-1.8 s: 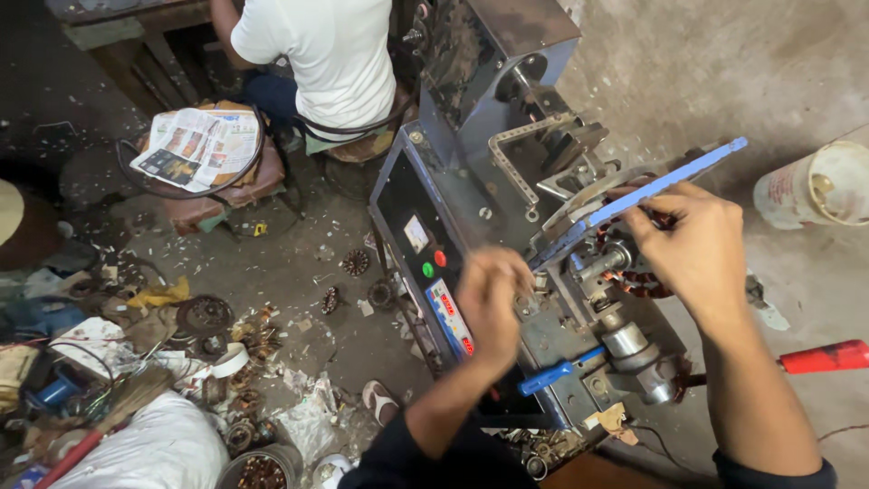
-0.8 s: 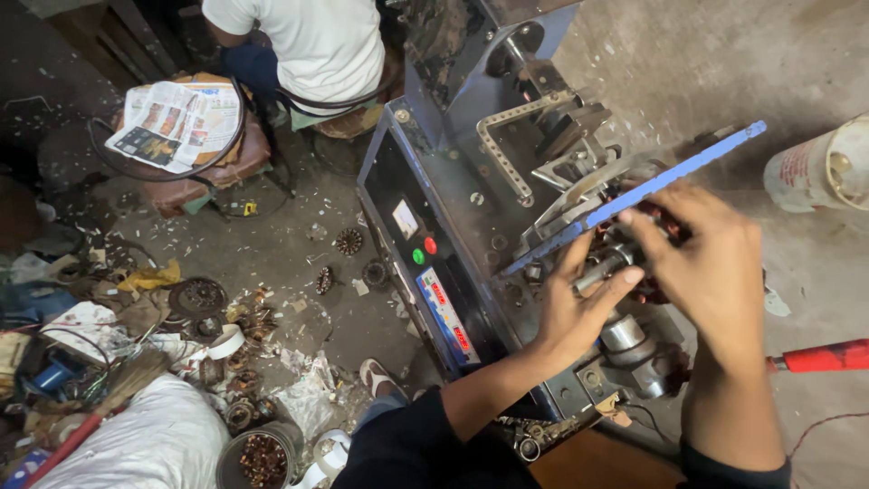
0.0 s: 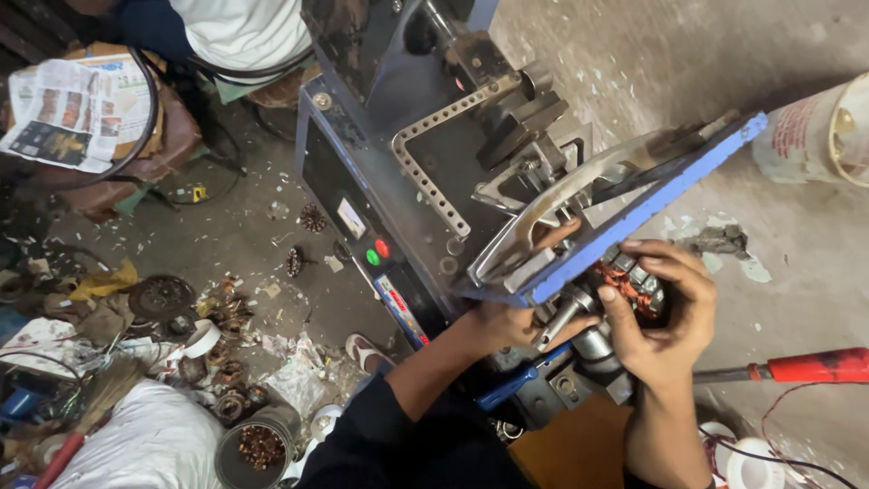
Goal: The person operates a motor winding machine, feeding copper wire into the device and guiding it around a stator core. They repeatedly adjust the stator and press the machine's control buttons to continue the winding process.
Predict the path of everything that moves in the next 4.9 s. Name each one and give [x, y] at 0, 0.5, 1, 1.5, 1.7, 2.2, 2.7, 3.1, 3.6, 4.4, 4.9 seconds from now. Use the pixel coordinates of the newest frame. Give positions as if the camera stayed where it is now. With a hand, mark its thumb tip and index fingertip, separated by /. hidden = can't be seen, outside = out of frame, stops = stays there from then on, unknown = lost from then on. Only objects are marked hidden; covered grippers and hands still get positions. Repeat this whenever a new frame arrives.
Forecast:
left hand: [597, 321]/[582, 255] [591, 331]/[590, 270] [585, 334]/[588, 277] [580, 368]/[569, 299] [581, 372]/[592, 345] [545, 356]/[543, 332] [537, 382]/[535, 369] [446, 384]/[480, 336] [531, 368]/[497, 304] [580, 345]/[578, 251] [584, 334]/[583, 262]
right hand: [603, 285]/[653, 267] [607, 299]/[650, 258] [606, 290]/[631, 272] [602, 282]/[614, 270] [606, 280]/[621, 266] [606, 286]/[681, 261] [603, 288]/[673, 261] [597, 286]/[667, 258] [592, 284]/[660, 251] [584, 286]/[654, 256] [584, 295]/[662, 260]

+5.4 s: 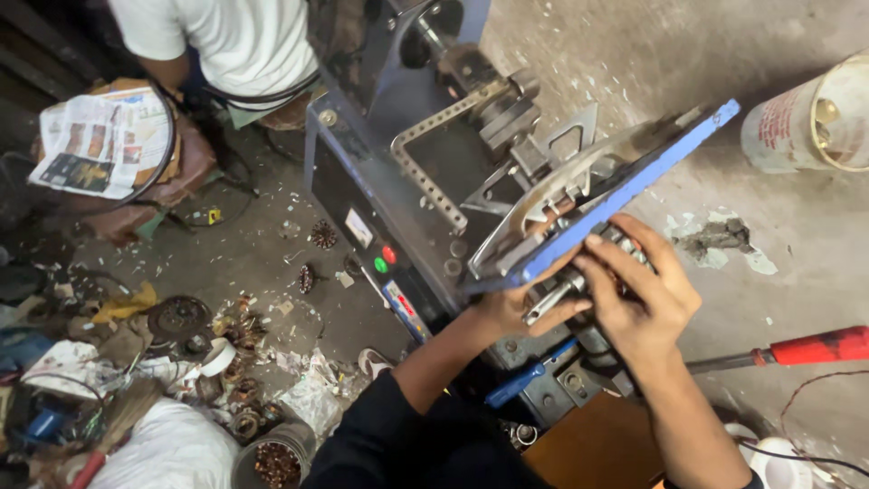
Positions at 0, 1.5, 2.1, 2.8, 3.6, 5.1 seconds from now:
copper-wound stator with steel shaft: [604, 261] [645, 242] [659, 236] [652, 245] [622, 273] [646, 235]
left hand: [583, 306]/[575, 242] [601, 203]/[619, 187] [597, 189]/[615, 187] [584, 231]/[609, 222] [389, 287]/[382, 268] [601, 187]/[613, 178]
right hand: [582, 253]/[599, 236] [626, 239]/[634, 215] [616, 221]/[620, 203] [627, 215]/[631, 197] [604, 226]/[596, 196] [607, 222]/[607, 187]

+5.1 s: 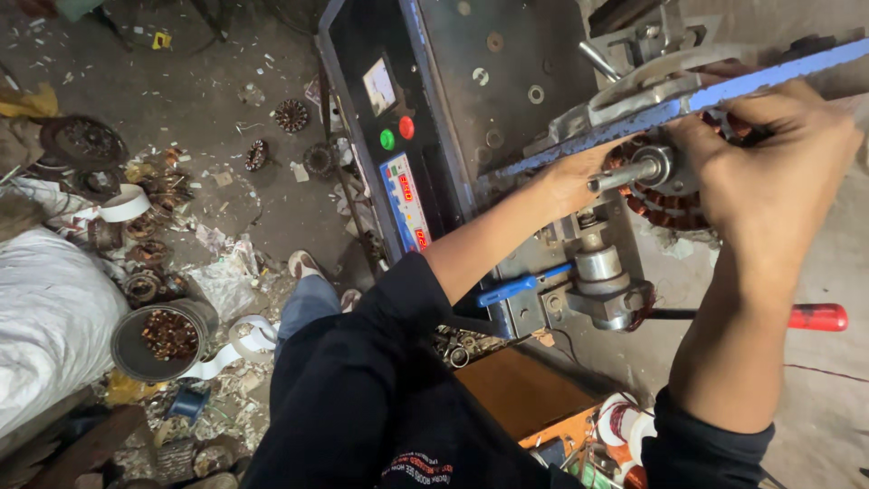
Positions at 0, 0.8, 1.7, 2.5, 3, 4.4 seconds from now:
copper-wound stator with steel shaft: [673, 174] [664, 186] [652, 183] stops
left hand: [632, 129]/[642, 127] [611, 145]/[630, 144] [599, 158]/[617, 146] [597, 136]/[617, 137] [587, 143]/[616, 136] [594, 147]/[616, 142]
right hand: [682, 123]/[705, 81] [685, 124]/[681, 74] [688, 113]/[690, 56] [670, 108]/[688, 52] stops

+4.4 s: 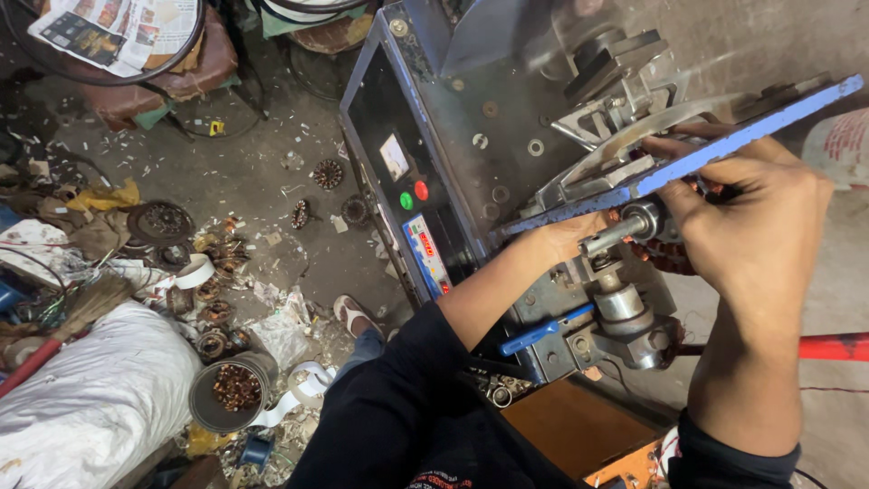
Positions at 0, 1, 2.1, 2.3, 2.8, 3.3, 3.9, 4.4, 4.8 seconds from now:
copper-wound stator with steel shaft: [663, 224] [664, 225] [662, 221] [666, 223] [666, 224] [668, 220] [679, 213] [671, 225] [673, 225]
left hand: [608, 191]/[630, 182] [610, 187]/[634, 187] [602, 180]/[630, 186] [620, 180]/[644, 177] [614, 190]/[635, 177] [608, 174]/[648, 179] [615, 184]/[648, 178] [614, 194]/[639, 174] [623, 186]/[642, 173]

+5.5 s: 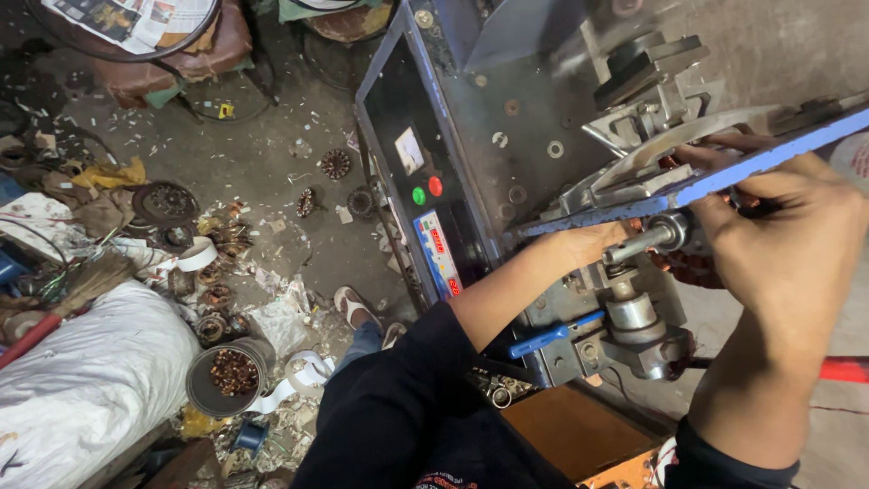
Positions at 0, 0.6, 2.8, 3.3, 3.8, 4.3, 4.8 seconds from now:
copper-wound stator with steel shaft: [690, 236] [688, 237] [699, 236] [695, 237] [688, 232] [683, 220] [677, 225]
right hand: [698, 191]/[698, 140] [700, 194]/[701, 139] [703, 184]/[707, 141] [703, 189]/[701, 138] [692, 183]/[692, 145] [677, 174]/[691, 136] [672, 180]/[682, 144]

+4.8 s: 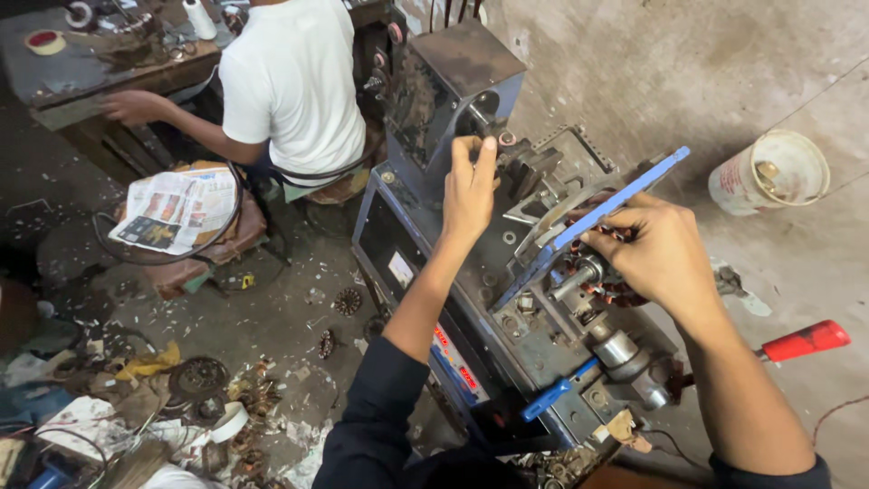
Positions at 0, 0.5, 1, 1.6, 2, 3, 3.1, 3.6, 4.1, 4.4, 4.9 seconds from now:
copper-wound stator with steel shaft: [607, 266] [604, 267] [606, 263] [626, 273] [619, 279] [639, 277] [636, 273] [632, 271] [635, 269] [634, 271] hidden
left hand: [488, 145]/[483, 150] [568, 312]/[553, 273] [606, 293]/[583, 253] [609, 310]/[591, 260] [609, 310]/[592, 262] [596, 255]/[609, 245] [583, 253]/[596, 242] [576, 247]/[591, 239] [577, 252]/[586, 245] [580, 255]/[594, 247] [506, 348]/[504, 333]
right hand: [588, 235]/[582, 209] [585, 236]/[577, 210] [593, 244]/[586, 211] [615, 285]/[645, 247] [600, 279]/[613, 258] [624, 242]/[626, 220] [620, 236]/[624, 221] [609, 228]/[608, 215] [605, 226]/[592, 206] [605, 231]/[588, 208] unknown

